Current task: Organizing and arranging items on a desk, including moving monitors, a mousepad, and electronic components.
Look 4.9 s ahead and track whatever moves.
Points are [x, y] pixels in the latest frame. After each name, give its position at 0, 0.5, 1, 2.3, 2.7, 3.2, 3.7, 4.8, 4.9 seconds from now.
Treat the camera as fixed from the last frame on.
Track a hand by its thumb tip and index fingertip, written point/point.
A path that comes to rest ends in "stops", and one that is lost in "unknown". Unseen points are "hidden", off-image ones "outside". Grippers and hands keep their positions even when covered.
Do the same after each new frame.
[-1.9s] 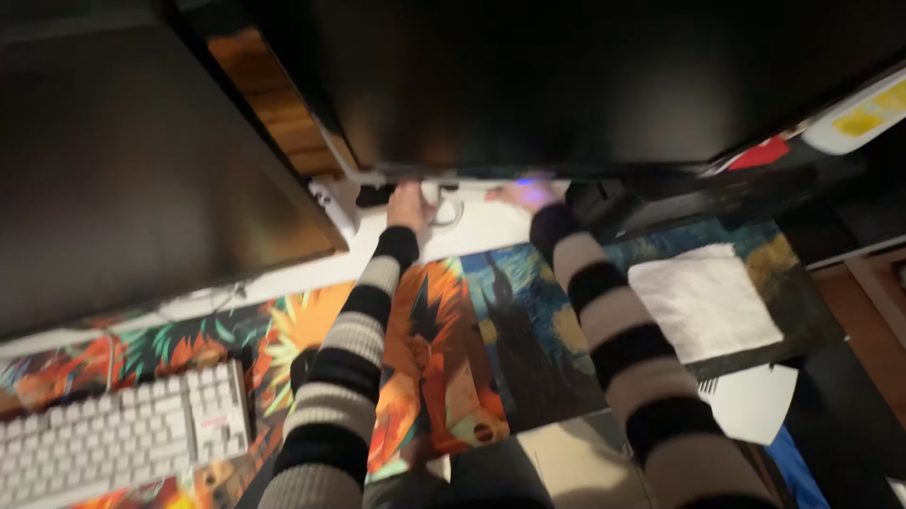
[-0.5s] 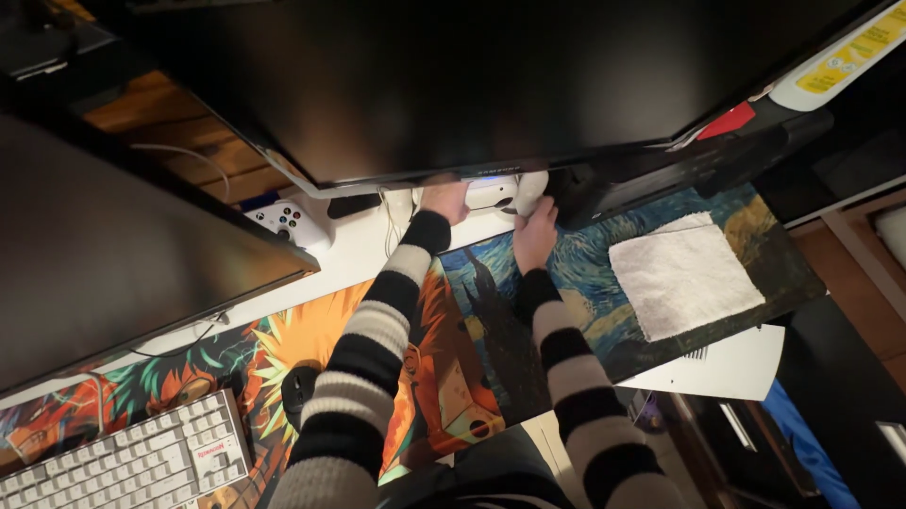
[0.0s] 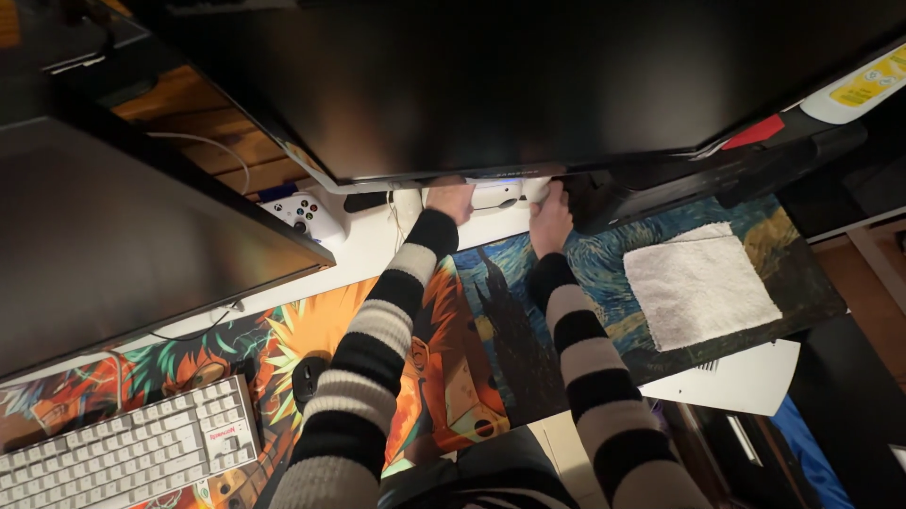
white VR headset: [498, 194] [493, 204] [471, 211] [443, 223] stops
white VR controller with strap: [539, 198] [525, 208] [506, 210] hidden [497, 207] stops
black computer mouse: [307, 382] [307, 382] [307, 382] [307, 382] [307, 382] [307, 382] [307, 382] [155, 465] [117, 481]
left hand: [470, 206]/[469, 198] [473, 215]/[468, 209] [463, 229]/[461, 198] [395, 310]/[364, 281] [430, 352]/[408, 319] [434, 375]/[410, 345] [440, 422]/[417, 387] outside outside
right hand: [531, 204]/[550, 185] [517, 224]/[536, 194] [493, 204]/[508, 180] [455, 291]/[468, 247] [435, 341]/[434, 304] [421, 340]/[416, 308] [420, 346]/[412, 313] [234, 433]/[239, 395] [219, 429]/[219, 397]

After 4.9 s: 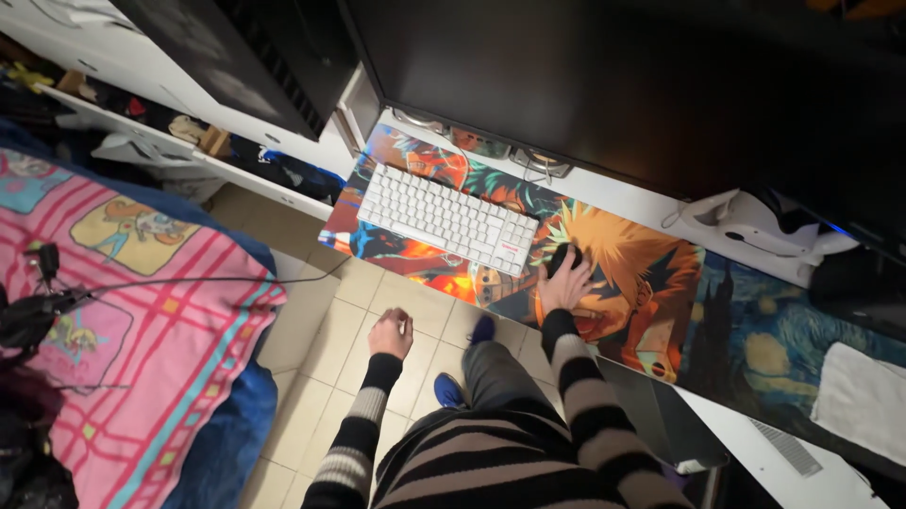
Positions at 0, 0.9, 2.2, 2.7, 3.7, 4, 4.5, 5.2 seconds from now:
black computer mouse: [563, 262] [604, 237] stops
white mechanical keyboard: [447, 219] [447, 219] [447, 219] [447, 219] [504, 225] [499, 216] [499, 212] [479, 215]
matte black monitor: [580, 78] [580, 78] [580, 78] [580, 78] [580, 78] [580, 78] [580, 78] [645, 109]
left hand: [410, 319]/[405, 323] [409, 185]/[400, 167] [441, 161]/[445, 152] [429, 162]/[428, 160] [443, 199]/[436, 192] [441, 189]/[434, 181] [440, 189]/[433, 185] outside
right hand: [541, 266]/[572, 246] [500, 198]/[515, 199] [507, 170]/[510, 165] [555, 171]/[570, 163] [590, 242]/[593, 250] [586, 240]/[586, 245] [594, 236]/[590, 242] [882, 214]/[872, 190]

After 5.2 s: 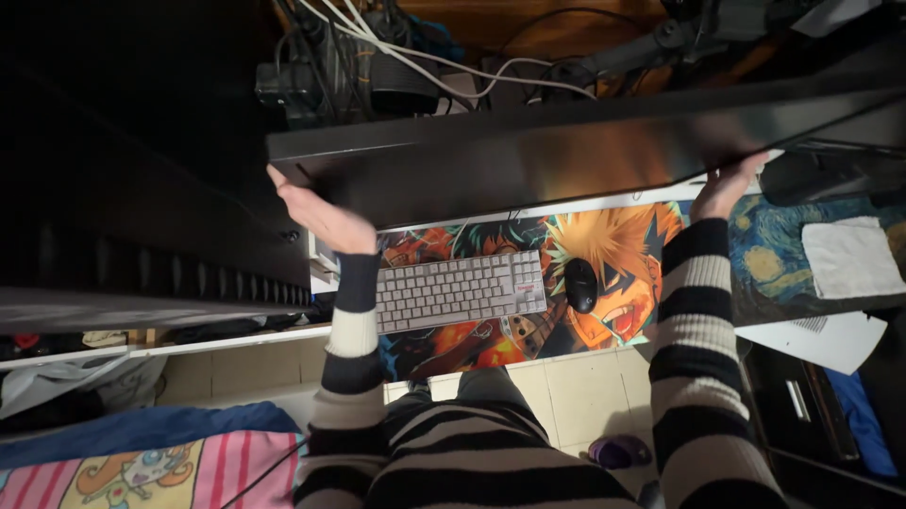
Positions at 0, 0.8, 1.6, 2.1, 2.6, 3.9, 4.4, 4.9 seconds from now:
matte black monitor: [552, 156] [542, 129] [514, 140] [499, 140] [487, 197] stops
left hand: [289, 190]/[265, 163] [250, 143]/[263, 112] [243, 155]/[237, 126] [227, 152]/[240, 110] [445, 272]/[425, 252] [833, 196]/[799, 170] outside [736, 282]/[725, 281]
right hand: [768, 152]/[746, 131] [756, 151]/[746, 138] [744, 152]/[727, 134] [733, 157]/[716, 143] [709, 314]/[691, 306] outside outside [855, 272]/[860, 268]

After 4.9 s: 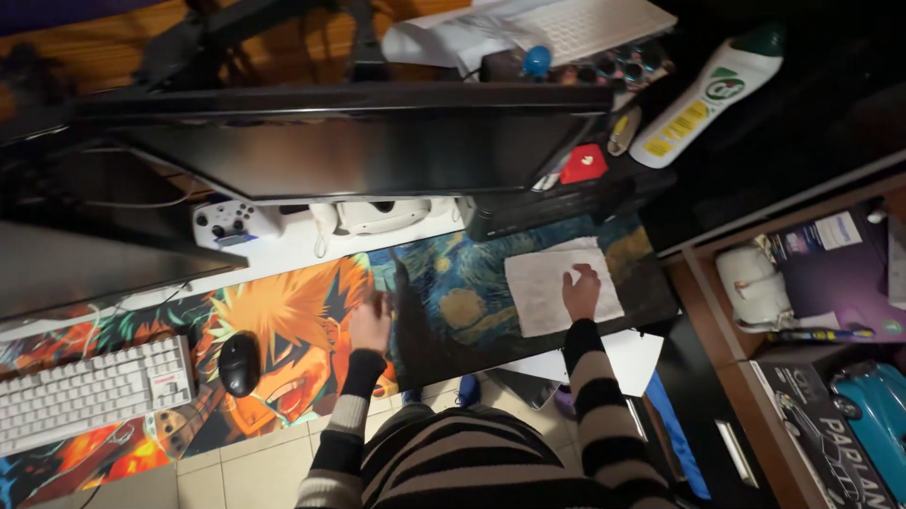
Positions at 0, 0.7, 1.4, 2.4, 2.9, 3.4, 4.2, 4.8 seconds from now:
white cleaning cloth: [561, 286] [561, 286] [504, 290] [629, 268] [650, 329] [572, 297] [681, 402] outside
left hand: [384, 293]/[383, 294] [403, 351]/[397, 351] [423, 352]/[417, 351] [425, 356]/[418, 355] [442, 351]/[435, 350] [553, 304]/[560, 291] [650, 404]/[672, 404] [676, 401]/[696, 402]
right hand: [563, 270]/[569, 266] [579, 295]/[609, 290] [495, 299]/[518, 268] [626, 282]/[634, 258] [643, 346]/[658, 323] [561, 329]/[602, 298] [694, 405]/[664, 380] outside

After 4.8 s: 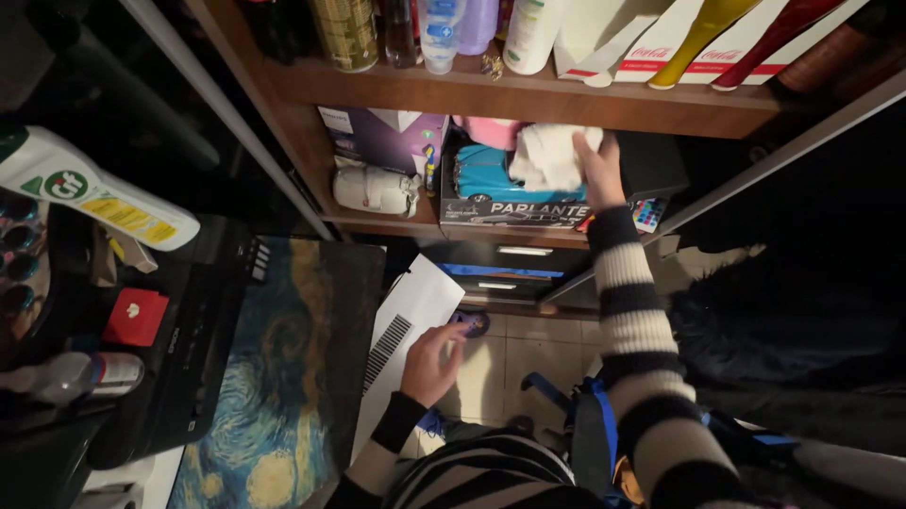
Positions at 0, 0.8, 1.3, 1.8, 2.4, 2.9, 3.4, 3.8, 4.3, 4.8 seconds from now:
white cleaning cloth: [553, 156] [600, 198] hidden hidden hidden hidden hidden hidden hidden hidden
left hand: [458, 344]/[467, 326] [353, 433]/[356, 427] outside outside outside outside outside outside outside outside
right hand: [576, 133]/[585, 114] [442, 295]/[438, 281] outside outside outside outside outside outside outside outside

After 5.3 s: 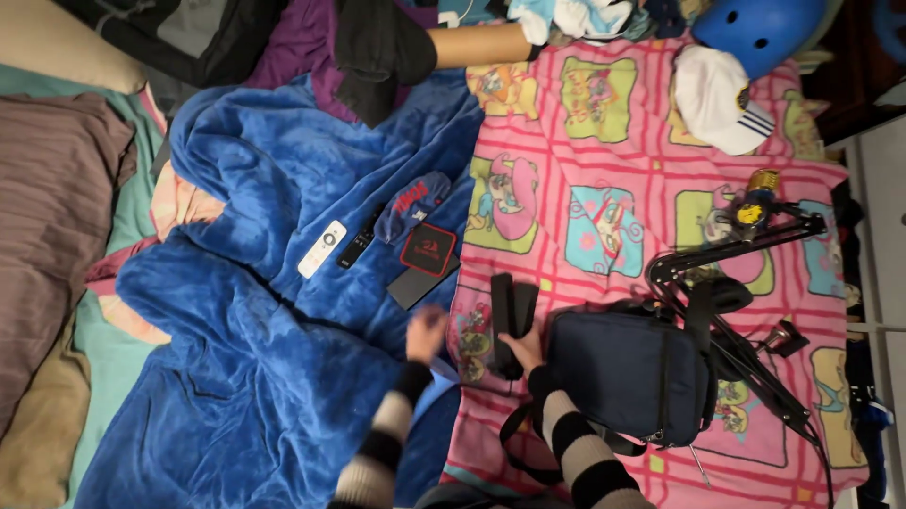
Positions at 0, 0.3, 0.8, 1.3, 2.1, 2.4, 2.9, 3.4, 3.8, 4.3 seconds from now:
black rectangular stand: [511, 322] [518, 325] [501, 325] [530, 372] hidden hidden hidden hidden hidden hidden
small black pad with red border: [428, 249] [443, 236] [448, 249] [653, 484] outside outside outside outside outside outside
left hand: [445, 316]/[438, 308] [442, 247]/[410, 236] [436, 261]/[430, 252] [610, 426]/[620, 407] outside outside outside outside outside outside
right hand: [499, 333]/[523, 314] [502, 340]/[529, 327] [504, 332]/[524, 317] [651, 457]/[668, 422] outside outside outside outside outside outside

